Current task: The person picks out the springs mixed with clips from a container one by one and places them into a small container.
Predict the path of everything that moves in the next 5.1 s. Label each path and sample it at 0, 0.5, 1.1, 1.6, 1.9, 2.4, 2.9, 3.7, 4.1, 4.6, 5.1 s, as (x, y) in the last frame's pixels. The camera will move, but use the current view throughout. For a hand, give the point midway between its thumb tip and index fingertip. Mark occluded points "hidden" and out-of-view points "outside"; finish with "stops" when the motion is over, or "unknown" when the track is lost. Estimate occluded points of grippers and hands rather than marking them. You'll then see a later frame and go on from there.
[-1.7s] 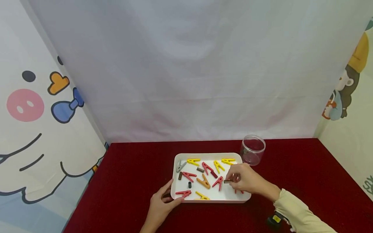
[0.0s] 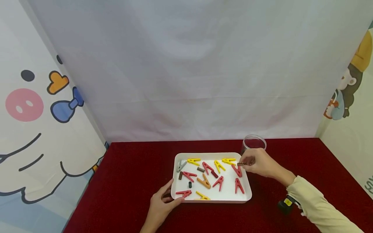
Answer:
brown coil spring: (241, 164) (245, 160) (251, 152) (252, 149) (253, 147) (254, 145) (253, 145) hidden hidden hidden hidden
right hand: (236, 163) (239, 159) (245, 151) (247, 147) (247, 145) (249, 144) (247, 144) (246, 144) (244, 144) (241, 146) (237, 149)

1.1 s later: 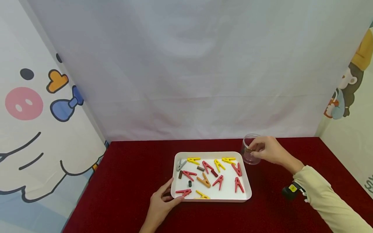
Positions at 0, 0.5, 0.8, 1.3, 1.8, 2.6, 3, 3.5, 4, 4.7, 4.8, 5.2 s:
brown coil spring: (251, 151) (252, 148) (253, 146) (254, 144) (253, 144) hidden hidden hidden hidden hidden hidden hidden
right hand: (245, 150) (247, 147) (247, 145) (249, 143) (247, 143) (246, 143) (244, 143) (241, 145) (237, 148) (230, 154) (229, 154) (227, 159)

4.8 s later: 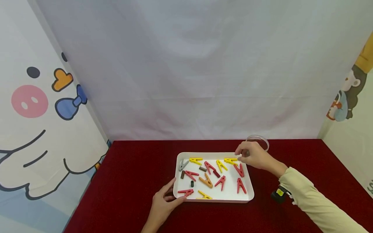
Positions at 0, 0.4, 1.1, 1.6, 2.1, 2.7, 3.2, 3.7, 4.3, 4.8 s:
right hand: (232, 155) (229, 159) (223, 164) (220, 167) (216, 169) (212, 172) (213, 171) (214, 170) (218, 169) (220, 168)

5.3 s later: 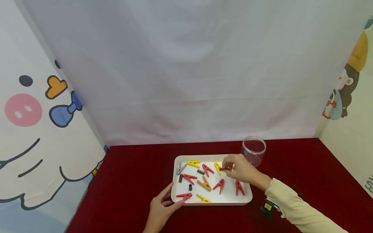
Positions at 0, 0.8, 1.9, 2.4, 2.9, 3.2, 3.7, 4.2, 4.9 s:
red coil spring: (224, 170) (230, 166) (241, 156) (245, 150) (251, 146) (253, 145) (254, 143) hidden hidden
right hand: (220, 168) (227, 164) (235, 155) (240, 150) (245, 146) (247, 144) (248, 143) (247, 144) (245, 145)

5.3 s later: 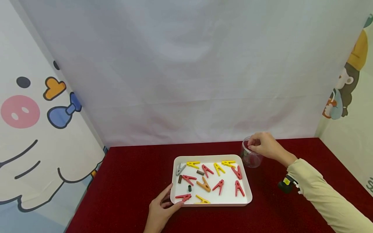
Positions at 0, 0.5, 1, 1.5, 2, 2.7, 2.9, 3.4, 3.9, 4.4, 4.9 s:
right hand: (243, 145) (241, 146) (237, 148) (232, 152) (228, 155) (219, 159) (217, 160) (212, 165) (206, 168) (200, 172) (194, 177)

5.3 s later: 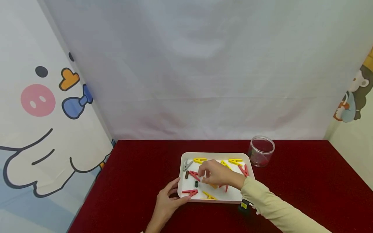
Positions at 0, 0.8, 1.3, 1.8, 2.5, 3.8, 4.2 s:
dark green coil spring: (196, 184) (196, 184) (197, 186) (199, 187) (203, 186) (215, 180) (219, 177)
right hand: (198, 176) (192, 181) (193, 181) (196, 180) (199, 180) (212, 174) (215, 173)

